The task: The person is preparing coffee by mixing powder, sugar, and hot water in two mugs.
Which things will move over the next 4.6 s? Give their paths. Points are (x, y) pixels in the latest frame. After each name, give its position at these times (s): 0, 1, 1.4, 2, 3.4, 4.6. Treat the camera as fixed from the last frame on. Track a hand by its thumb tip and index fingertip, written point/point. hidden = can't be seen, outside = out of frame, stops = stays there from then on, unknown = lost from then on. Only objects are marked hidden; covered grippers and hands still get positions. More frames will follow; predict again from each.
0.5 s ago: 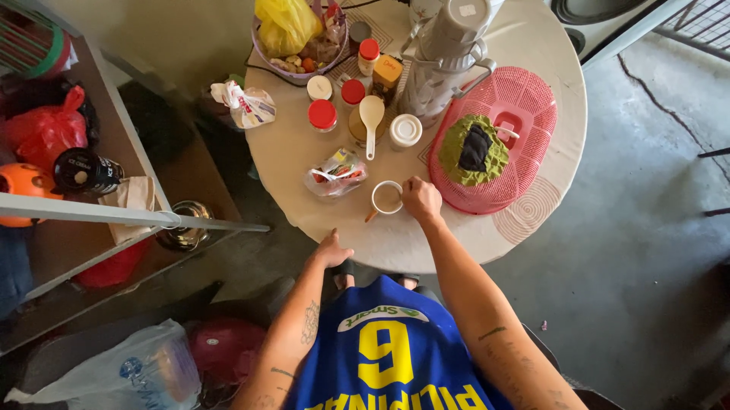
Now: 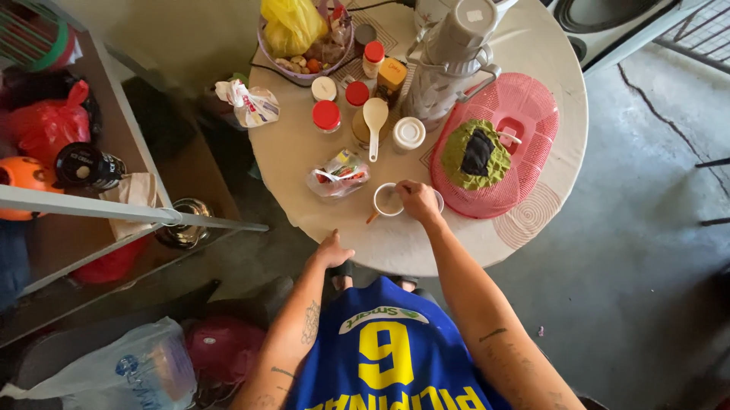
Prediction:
metal teaspoon: (395, 192) (393, 193) (403, 192) (396, 197) (402, 206) (402, 206)
left hand: (353, 252)/(333, 227) (354, 252)/(335, 226) (354, 252)/(334, 227) (357, 249)/(336, 225) (363, 199)/(358, 178) (358, 201)/(357, 181)
right hand: (400, 186)/(399, 186) (399, 186)/(399, 186) (404, 182)/(405, 184) (397, 195)/(397, 196) (452, 205)/(450, 186) (445, 205)/(441, 187)

